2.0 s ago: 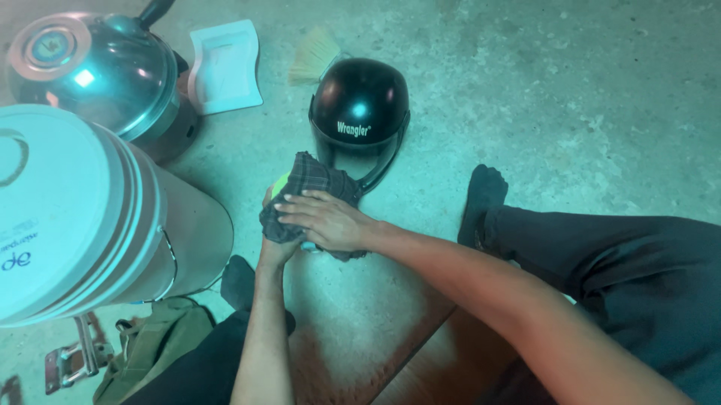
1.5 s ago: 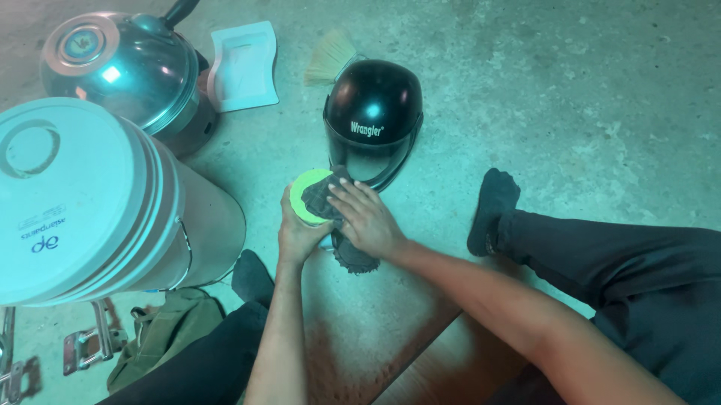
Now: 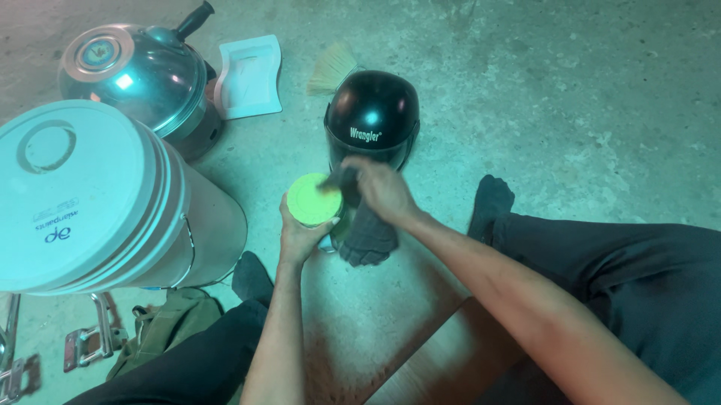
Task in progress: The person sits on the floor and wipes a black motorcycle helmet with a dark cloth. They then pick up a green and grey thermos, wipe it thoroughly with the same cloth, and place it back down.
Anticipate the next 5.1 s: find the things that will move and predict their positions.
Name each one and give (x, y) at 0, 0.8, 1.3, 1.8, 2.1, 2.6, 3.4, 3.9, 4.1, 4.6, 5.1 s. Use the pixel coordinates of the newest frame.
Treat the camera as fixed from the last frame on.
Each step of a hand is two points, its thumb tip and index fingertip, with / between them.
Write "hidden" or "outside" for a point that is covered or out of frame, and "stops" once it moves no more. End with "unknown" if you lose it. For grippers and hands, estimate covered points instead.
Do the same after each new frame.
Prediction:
dark plaid cloth: (364, 219) (345, 190) (314, 200) (318, 197) (328, 199) (330, 202) (332, 202) (335, 216) (325, 200) (323, 205) (340, 223)
green-lidded thermos jug: (315, 206) (314, 216) (310, 217) (314, 211) (307, 218) (313, 213) (317, 207) (318, 216) (307, 215) (311, 200) (313, 205)
left hand: (337, 222)/(294, 190) (338, 224)/(293, 196) (331, 223)/(323, 207) (338, 227)/(314, 198) (334, 229)/(312, 199) (340, 222)/(305, 189) (345, 213)/(305, 183) (342, 223)/(313, 193) (322, 216)/(312, 197) (314, 208)/(305, 192) (330, 215)/(291, 188)
right hand: (360, 178)/(347, 160) (289, 196)/(288, 166) (306, 216)/(301, 210) (288, 177)/(290, 150) (289, 221)/(284, 190) (285, 188)/(286, 154) (289, 163)/(294, 130) (297, 195)/(294, 169) (303, 224)/(296, 187) (308, 236)/(305, 198) (336, 234)/(332, 196)

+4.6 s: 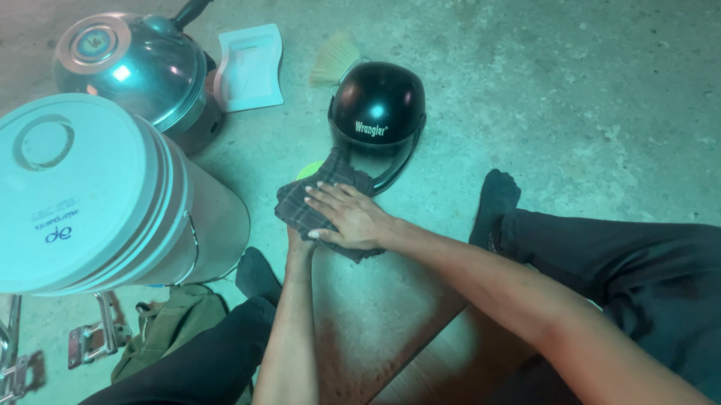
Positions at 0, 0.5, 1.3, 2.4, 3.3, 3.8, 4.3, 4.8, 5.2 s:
dark plaid cloth: (328, 202) (345, 221) (339, 237) (337, 226) (337, 218) (345, 217) (357, 206) (349, 223) (343, 227)
left hand: (317, 205)/(308, 189) (334, 213)/(294, 185) (298, 202)/(296, 187) (327, 209)/(294, 185) (321, 215)/(292, 190) (290, 191)/(270, 161) (307, 167)/(294, 163) (323, 169)/(302, 152) (317, 169)/(305, 152)
right hand: (312, 234)/(309, 195) (341, 232)/(337, 194) (339, 238)/(335, 206) (335, 223)/(329, 189) (327, 230)/(313, 195) (312, 220)/(308, 182) (323, 186)/(327, 163) (332, 173)/(327, 176) (333, 171)/(316, 186)

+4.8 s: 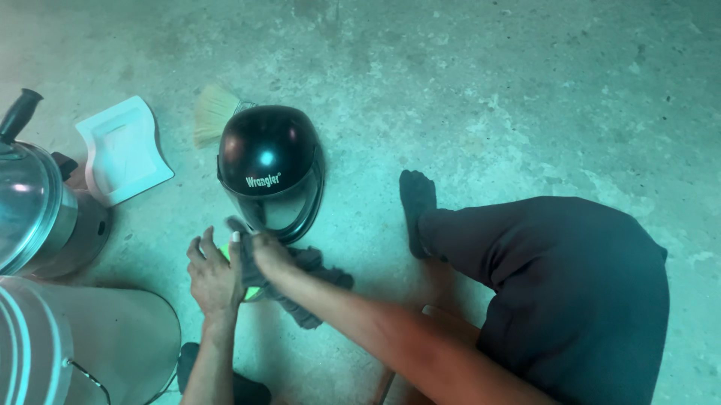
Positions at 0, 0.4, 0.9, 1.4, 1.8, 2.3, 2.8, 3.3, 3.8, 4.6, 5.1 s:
dark plaid cloth: (291, 276) (286, 281) (283, 276) (294, 284) (287, 277) (298, 280) (303, 279) (295, 276) (299, 275) (283, 270) (280, 263)
green-lidded thermos jug: (243, 272) (246, 271) (243, 274) (247, 281) (247, 281) (245, 279) (251, 282) (249, 288) (248, 283) (242, 291) (242, 291)
left hand: (235, 238)/(208, 227) (226, 242)/(211, 227) (209, 250)/(204, 240) (177, 263)/(161, 250) (196, 249)/(175, 240) (205, 253)/(225, 244) (242, 259)/(227, 240) (236, 259)/(216, 249) (253, 255)/(235, 256) (226, 263)/(207, 270) (216, 261)/(196, 271)
right hand: (254, 232)/(252, 235) (255, 229)/(244, 248) (260, 232)/(259, 242) (264, 232)/(245, 244) (256, 232)/(230, 239) (264, 237)/(249, 247) (266, 241)/(255, 249) (271, 271)/(272, 259) (273, 254)/(270, 241) (278, 252)/(261, 261) (280, 250)/(283, 249)

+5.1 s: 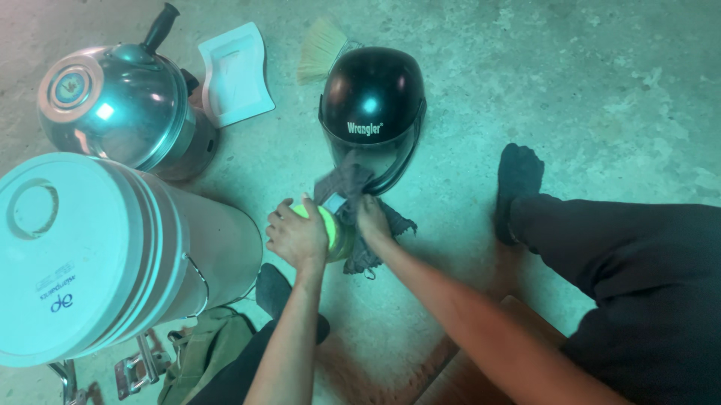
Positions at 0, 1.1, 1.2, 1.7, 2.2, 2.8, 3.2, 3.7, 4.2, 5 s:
dark plaid cloth: (359, 211) (358, 209) (358, 212) (352, 223) (348, 217) (350, 213) (350, 218) (330, 187) (331, 198) (357, 222)
left hand: (307, 199)/(289, 204) (303, 199)/(285, 205) (304, 198)/(286, 204) (306, 200)/(289, 203) (301, 200)/(285, 205) (302, 200)/(286, 203) (302, 199)/(286, 203) (302, 198)/(290, 201) (302, 205)/(288, 209) (316, 207)/(287, 183)
right hand: (361, 199)/(364, 198) (361, 202)/(359, 203) (360, 209)/(364, 214) (321, 190)/(326, 180) (322, 198)/(329, 190) (333, 196)/(350, 187) (330, 198)/(327, 196) (319, 189)/(332, 183) (312, 191)/(320, 179) (356, 210)/(357, 204)

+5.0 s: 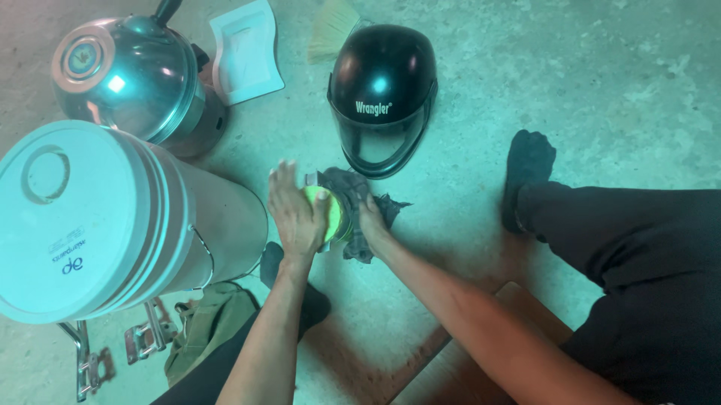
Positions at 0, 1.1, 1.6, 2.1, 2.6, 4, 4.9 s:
dark plaid cloth: (360, 209) (344, 193) (342, 173) (324, 190) (351, 214) (355, 206) (359, 174)
green-lidded thermos jug: (324, 215) (314, 220) (325, 226) (329, 229) (324, 228) (320, 223) (333, 242)
left hand: (321, 189)/(293, 164) (289, 195)/(273, 202) (300, 201)/(287, 181) (304, 201)/(293, 200) (295, 200)/(294, 198) (295, 200)/(297, 198) (306, 172)/(286, 146)
right hand: (360, 196)/(362, 192) (339, 189)/(331, 187) (340, 176)/(332, 177) (346, 198)/(343, 194) (344, 206)/(347, 195) (346, 206)/(347, 195) (338, 132)/(341, 148)

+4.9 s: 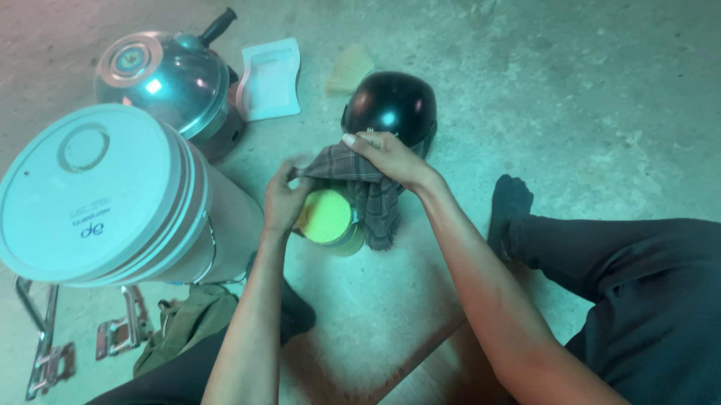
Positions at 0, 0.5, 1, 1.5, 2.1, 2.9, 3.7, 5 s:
dark plaid cloth: (358, 180) (356, 158) (335, 117) (363, 138) (326, 157) (336, 163) (308, 154) (327, 212)
left hand: (311, 174)/(296, 150) (332, 157)/(324, 148) (309, 154)/(309, 151) (318, 133)/(314, 127) (280, 122)/(270, 118) (283, 149)/(244, 125) (261, 119)/(253, 119) (273, 183)/(271, 186)
right hand: (347, 138)/(347, 154) (368, 139)/(369, 123) (360, 77)/(336, 80) (408, 92)/(389, 98) (368, 131)/(375, 118) (378, 111)/(369, 87) (364, 119)/(355, 101) (358, 157)/(350, 150)

